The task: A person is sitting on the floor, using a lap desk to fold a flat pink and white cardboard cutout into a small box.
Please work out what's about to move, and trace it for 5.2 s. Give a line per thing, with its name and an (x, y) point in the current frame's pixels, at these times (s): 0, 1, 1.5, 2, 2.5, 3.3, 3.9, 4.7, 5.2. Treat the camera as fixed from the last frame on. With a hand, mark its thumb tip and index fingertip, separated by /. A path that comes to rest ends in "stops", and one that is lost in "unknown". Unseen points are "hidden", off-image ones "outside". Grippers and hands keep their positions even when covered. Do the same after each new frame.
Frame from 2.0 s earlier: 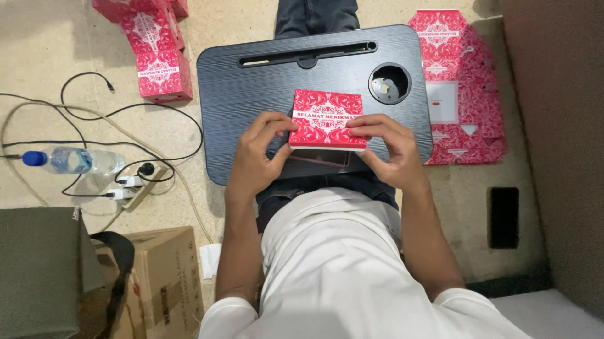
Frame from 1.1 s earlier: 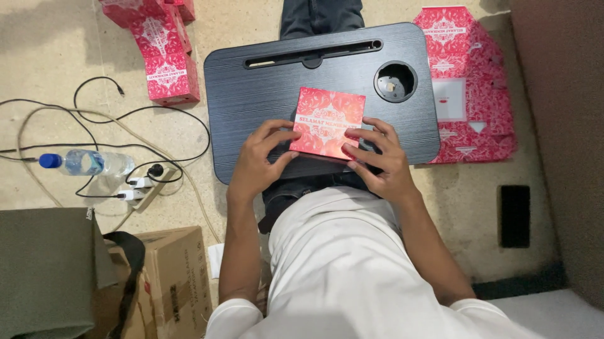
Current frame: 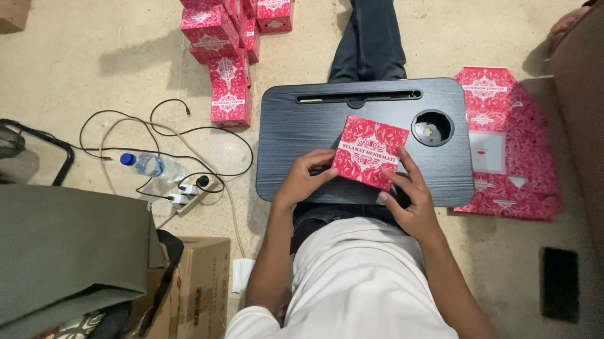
pink and white folded box: (370, 153) (364, 152) (368, 153) (321, 134) (209, 103) (202, 96) (204, 91) (210, 74) (210, 74)
left hand: (340, 170)/(339, 152) (368, 204)/(330, 126) (369, 205)/(332, 126) (323, 182)/(288, 113) (228, 108)/(180, 93) (224, 101)/(177, 88) (230, 89)/(182, 92) (238, 91)/(196, 74) (240, 76)/(209, 63)
right hand: (380, 193)/(383, 169) (369, 188)/(380, 156) (373, 187)/(381, 160) (389, 182)/(388, 159) (422, 169)/(423, 146) (426, 170)/(424, 153) (436, 172)/(432, 157) (445, 210)/(466, 180) (441, 193)/(471, 174)

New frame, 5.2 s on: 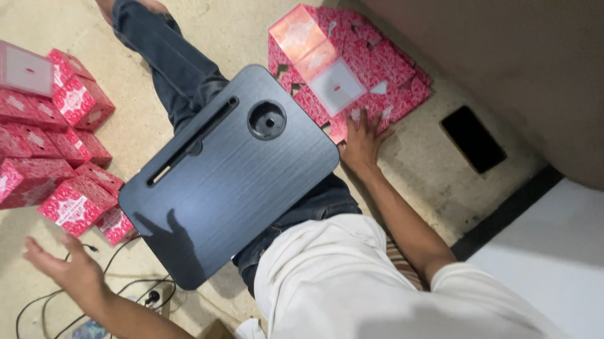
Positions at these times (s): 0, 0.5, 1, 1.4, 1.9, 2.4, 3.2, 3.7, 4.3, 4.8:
pink and white cardboard cutout: (344, 77) (350, 78) (206, 149) (221, 239) (222, 210) (209, 216) (193, 221) (195, 222) (195, 217) (197, 222)
left hand: (61, 231)/(27, 240) (143, 289)/(122, 275) (169, 277)/(109, 270) (144, 286)/(57, 318) (242, 248)/(216, 218) (245, 229)/(221, 214) (240, 228)/(188, 200) (240, 230)/(229, 201) (251, 226)/(230, 203) (252, 219)/(209, 205)
right hand: (340, 146)/(348, 114) (374, 120)/(363, 111) (310, 184)/(285, 194) (257, 168)/(263, 177) (269, 154)/(266, 142) (258, 175)/(248, 163) (250, 235)/(238, 225) (258, 239)/(251, 233) (256, 202)/(248, 193) (238, 192)/(234, 176)

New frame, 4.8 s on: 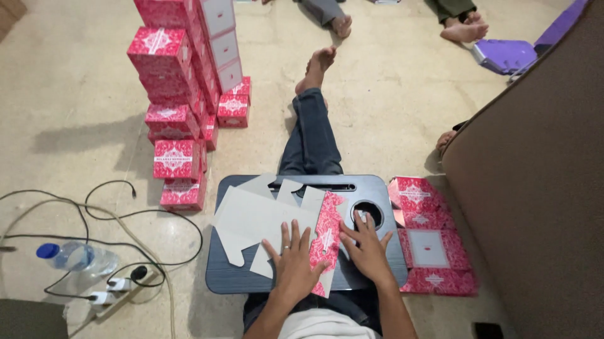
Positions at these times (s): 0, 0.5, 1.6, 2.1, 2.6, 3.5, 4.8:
pink and white cardboard cutout: (280, 233) (288, 221) (301, 232) (304, 236) (299, 243) (298, 237) (308, 244)
left hand: (328, 263)/(307, 228) (335, 241)/(326, 229) (271, 231)/(269, 225) (276, 237)/(261, 211) (315, 266)/(297, 232) (315, 270)/(297, 231) (306, 251)/(286, 215)
right hand: (341, 235)/(338, 223) (336, 255)/(334, 232) (323, 282)/(320, 249) (322, 285)/(319, 258) (321, 294)/(317, 267) (325, 283)/(318, 279) (343, 290)/(345, 308)

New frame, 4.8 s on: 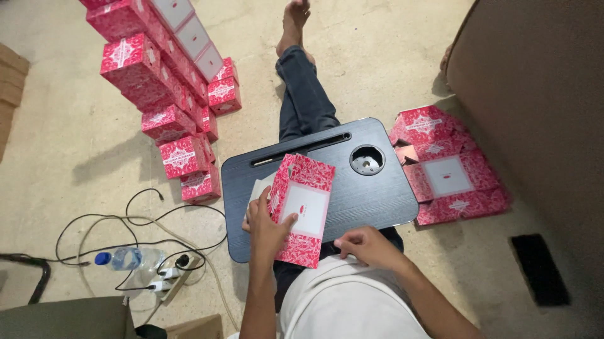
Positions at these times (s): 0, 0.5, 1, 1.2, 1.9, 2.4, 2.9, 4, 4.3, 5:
pink and white cardboard cutout: (296, 209) (361, 212) (340, 200) (334, 197) (299, 197) (298, 197) (306, 201) (353, 169) (349, 169) (328, 169)
left hand: (295, 215)/(270, 188) (349, 280)/(338, 223) (270, 239)/(290, 232) (254, 216)/(273, 206) (302, 202)/(286, 175) (330, 215)/(317, 188) (328, 215)/(304, 177) (328, 206)/(329, 201) (334, 201)/(337, 208) (310, 204)/(302, 203)
right hand: (336, 242)/(342, 257) (354, 212)/(333, 207) (458, 180)/(412, 152) (450, 183)/(394, 163) (333, 236)/(328, 214) (327, 195)/(337, 166) (357, 226)/(357, 230) (332, 205)/(338, 217) (333, 205)/(336, 221) (353, 191)/(347, 221)

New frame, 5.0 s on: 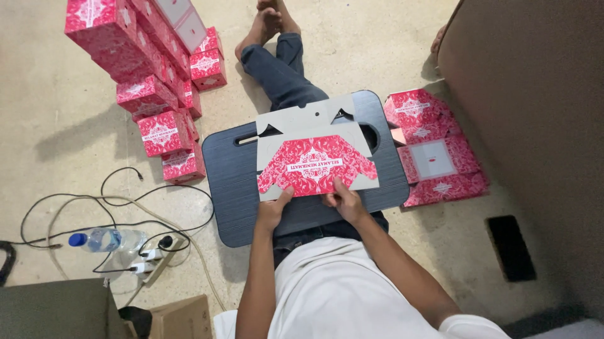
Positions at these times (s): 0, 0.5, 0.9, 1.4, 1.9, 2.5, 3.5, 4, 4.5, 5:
pink and white cardboard cutout: (314, 153) (316, 142) (302, 155) (298, 166) (299, 185) (331, 157) (308, 152) (316, 155) (311, 162) (301, 145)
left hand: (295, 188)/(287, 188) (272, 177)/(238, 165) (271, 198)/(237, 160) (259, 209)/(237, 171) (268, 192)/(255, 161) (320, 201)/(310, 187) (285, 187)/(291, 183) (296, 221)/(298, 214) (273, 185)/(254, 155) (316, 197)/(304, 177)
right hand: (339, 176)/(332, 206) (309, 191)/(296, 182) (318, 189)/(315, 184) (362, 175)/(336, 148) (324, 202)/(317, 190) (316, 185)/(321, 190) (369, 163)/(345, 172) (335, 176)/(337, 194) (326, 194)/(330, 204) (319, 204)/(332, 157)

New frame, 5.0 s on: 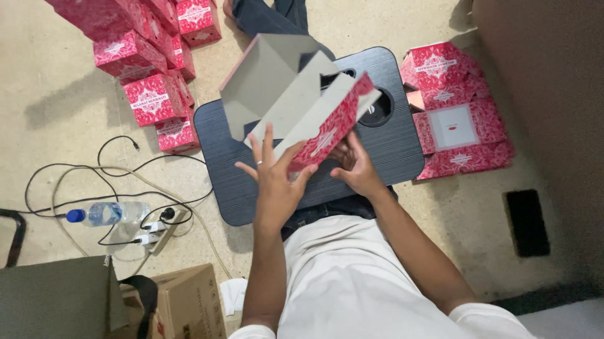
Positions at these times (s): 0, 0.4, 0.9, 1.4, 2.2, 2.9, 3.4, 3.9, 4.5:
pink and white cardboard cutout: (302, 108) (297, 129) (305, 118) (400, 103) (441, 110) (444, 58) (299, 98) (311, 98) (312, 104)
left hand: (318, 167)/(305, 145) (322, 176)/(325, 170) (314, 173)/(311, 152) (302, 158)/(299, 160) (389, 130)/(403, 112) (358, 143)/(356, 108) (301, 140)/(305, 137) (318, 138)/(323, 144) (328, 144)/(343, 155)
right hand: (322, 174)/(338, 121) (319, 183)/(319, 171) (338, 152)/(340, 155) (349, 146)/(347, 151) (430, 119)/(438, 111) (429, 99)/(431, 101) (334, 113)/(339, 112) (322, 144)/(327, 159) (333, 141)/(334, 158)

